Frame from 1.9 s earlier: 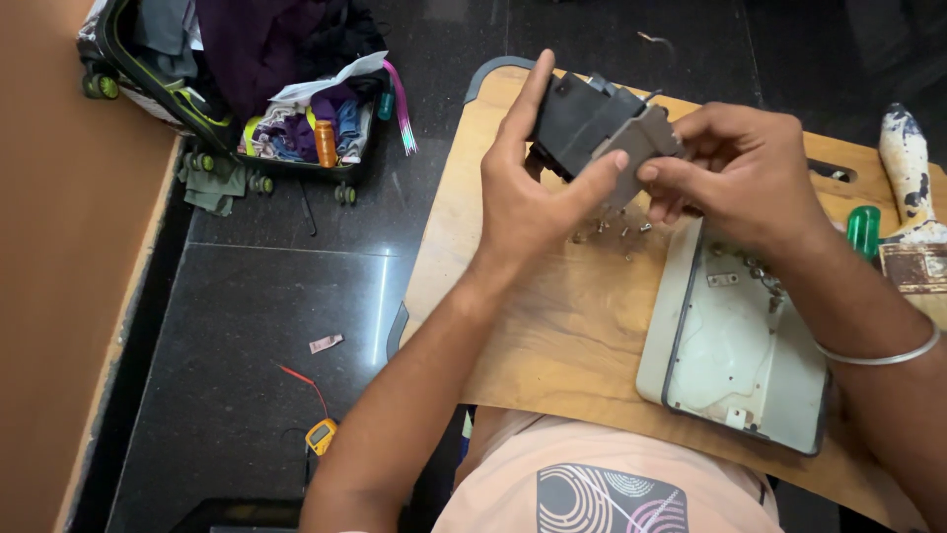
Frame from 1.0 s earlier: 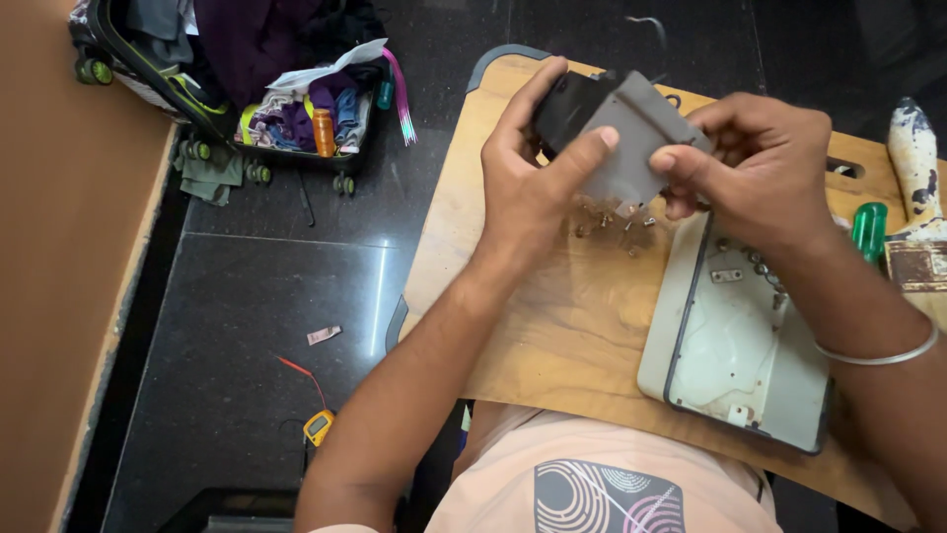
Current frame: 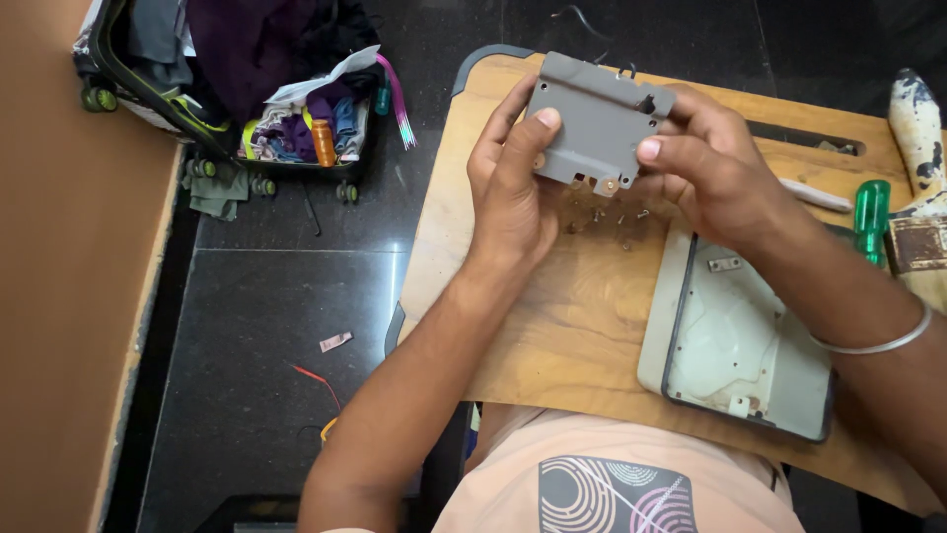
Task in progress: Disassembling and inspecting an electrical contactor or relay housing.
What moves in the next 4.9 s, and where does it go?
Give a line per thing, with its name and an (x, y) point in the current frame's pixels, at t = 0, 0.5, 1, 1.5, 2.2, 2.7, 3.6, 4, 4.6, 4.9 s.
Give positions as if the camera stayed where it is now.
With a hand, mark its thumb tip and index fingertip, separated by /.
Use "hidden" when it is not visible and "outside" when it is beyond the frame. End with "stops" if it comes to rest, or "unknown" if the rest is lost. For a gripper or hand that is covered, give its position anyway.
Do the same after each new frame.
black contactor with grey metal base plate: (598, 124) (604, 123) (598, 128) (594, 127) (538, 104) (537, 104) (536, 102) (539, 103) (546, 111) (544, 111)
left hand: (544, 118)/(545, 72) (559, 116)/(570, 80) (571, 121)/(579, 99) (568, 123)/(574, 98) (510, 103)/(520, 88) (511, 103)/(519, 83) (513, 100)/(513, 77) (516, 102)/(513, 76) (528, 108)/(513, 76) (536, 110)/(511, 77)
right hand: (649, 147)/(621, 107) (657, 139)/(636, 110) (645, 144)/(633, 115) (648, 142)/(633, 115) (647, 228)/(645, 216) (630, 223)/(624, 211) (638, 191)/(620, 177) (629, 193)/(616, 183) (617, 109)/(614, 96) (612, 102)/(612, 92)

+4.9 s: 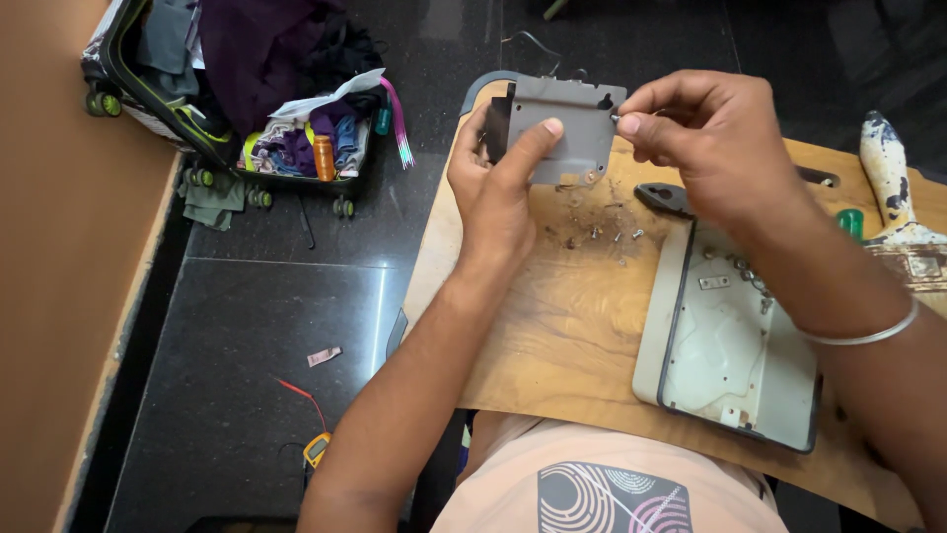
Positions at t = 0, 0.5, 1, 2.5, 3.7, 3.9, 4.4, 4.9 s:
black contactor with grey metal base plate: (556, 130) (555, 128) (559, 128) (563, 134) (524, 109) (509, 101) (519, 101) (520, 100)
left hand: (551, 129)/(525, 97) (556, 129)/(494, 99) (560, 132)/(495, 97) (551, 134)/(510, 96) (511, 112)/(482, 87) (496, 109)/(468, 82) (501, 108)/(466, 81) (505, 110)/(469, 81)
right hand: (621, 125)/(621, 115) (620, 104)/(631, 108) (622, 103)/(640, 112) (623, 108)/(625, 106) (629, 121)/(629, 123) (604, 217)/(597, 206) (590, 238)/(582, 233) (582, 240)/(579, 230)

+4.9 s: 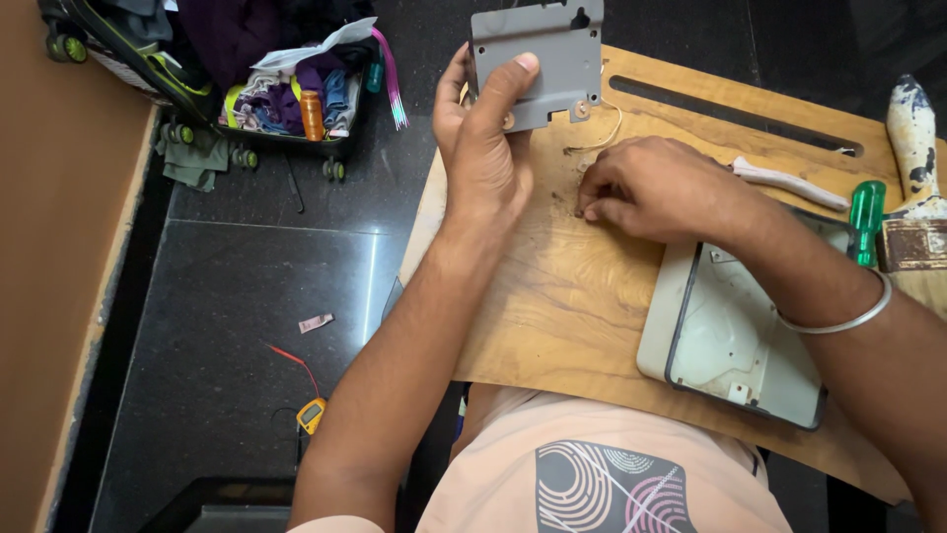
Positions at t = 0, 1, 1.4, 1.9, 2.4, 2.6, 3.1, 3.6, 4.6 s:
right hand: (595, 217)/(591, 207) (600, 221)/(597, 210) (602, 204)/(605, 186) (604, 204)/(598, 190) (597, 214)/(576, 201) (597, 219)/(576, 207) (597, 217)/(582, 210) (605, 204)/(590, 198) (591, 215)/(587, 208)

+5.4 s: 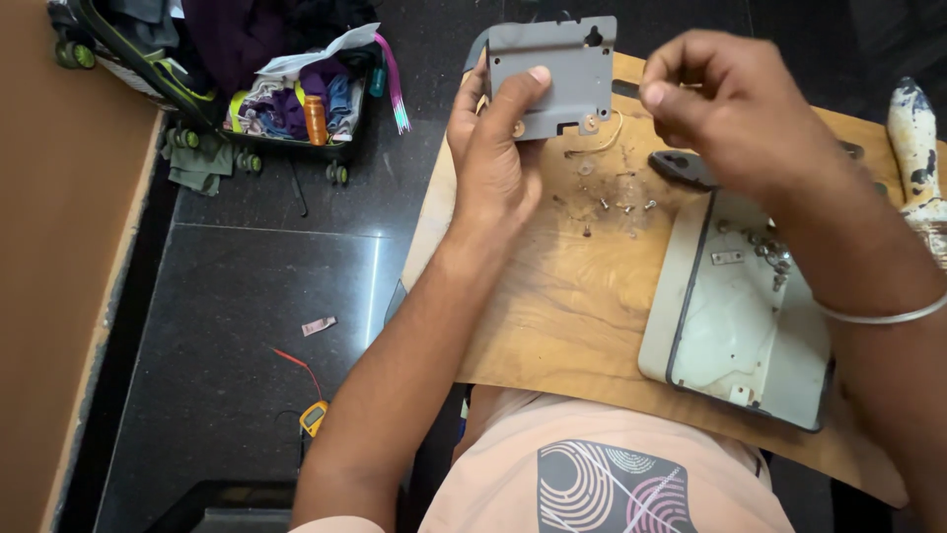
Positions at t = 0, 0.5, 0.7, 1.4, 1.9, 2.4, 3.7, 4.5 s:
black contactor with grey metal base plate: (550, 77) (576, 89) (581, 93) (569, 91) (565, 89) (561, 221) (566, 330) (586, 351)
left hand: (534, 80)/(505, 47) (559, 90)/(531, 42) (565, 94)/(529, 41) (554, 95)/(516, 59) (550, 92)/(536, 74) (541, 212)/(523, 175) (541, 317)/(518, 273) (569, 337)/(539, 282)
right hand: (641, 99)/(643, 105) (653, 69)/(652, 77) (647, 77)/(650, 82) (629, 61)/(637, 63) (630, 55)/(639, 63) (644, 199)/(637, 195) (655, 412)/(614, 351) (662, 404)/(647, 368)

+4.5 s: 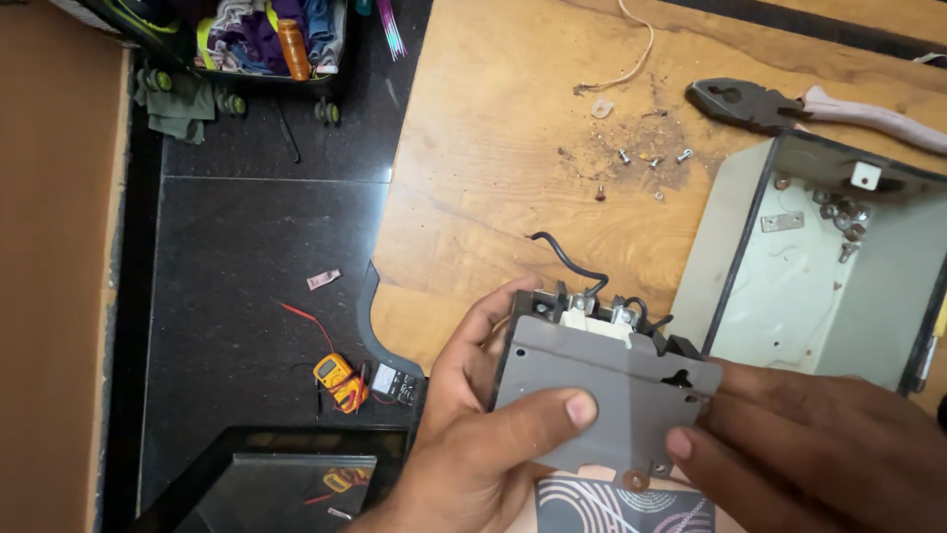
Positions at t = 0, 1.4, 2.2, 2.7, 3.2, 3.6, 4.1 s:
black contactor with grey metal base plate: (599, 397) (561, 428) (565, 449) (557, 439) (559, 432) (557, 430) (546, 405)
left hand: (572, 400)/(544, 286) (547, 460)/(514, 327) (554, 476)/(521, 348) (546, 464)/(509, 340) (544, 452)/(509, 345) (540, 447)/(508, 342) (540, 423)/(508, 330)
right hand: (698, 465)/(680, 432) (678, 477)/(644, 455) (680, 482)/(657, 468) (680, 483)/(649, 435) (698, 498)/(657, 422) (751, 376)/(795, 336) (753, 265)/(691, 261)

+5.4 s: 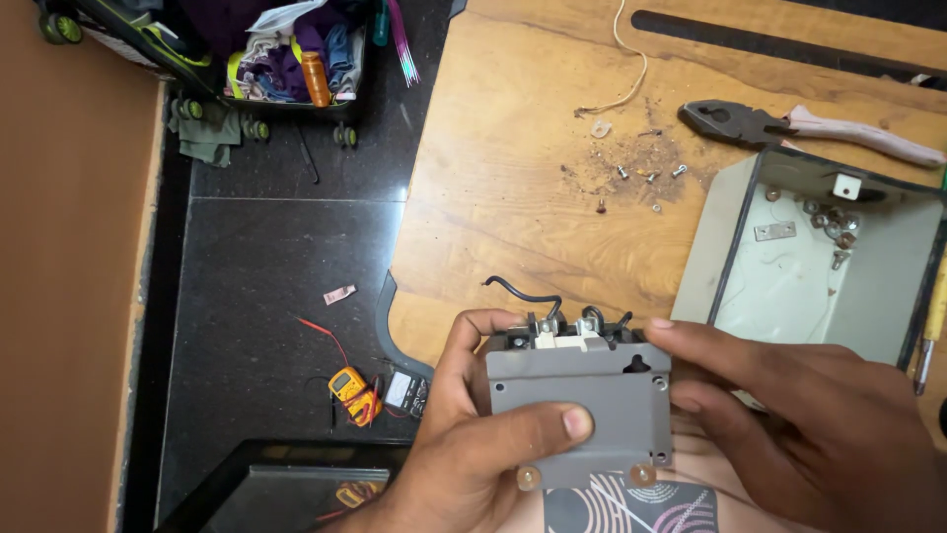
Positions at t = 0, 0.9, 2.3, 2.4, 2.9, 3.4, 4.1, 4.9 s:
black contactor with grey metal base plate: (577, 406) (582, 415) (587, 414) (585, 413) (573, 404) (577, 424) (593, 431) (598, 435)
small silver screw: hidden hidden hidden hidden hidden (755, 367) (722, 385) (684, 406)
left hand: (569, 416)/(527, 323) (577, 428)/(528, 336) (580, 423)/(527, 331) (578, 424)/(525, 329) (561, 416)/(519, 334) (570, 439)/(523, 347) (588, 450)/(524, 348) (592, 450)/(528, 348)
right hand: (678, 396)/(662, 321) (679, 385)/(648, 325) (683, 375)/(656, 320) (690, 370)/(669, 310) (778, 344)/(757, 330) (757, 369)/(753, 345) (726, 433)/(731, 418) (705, 426)/(702, 399)

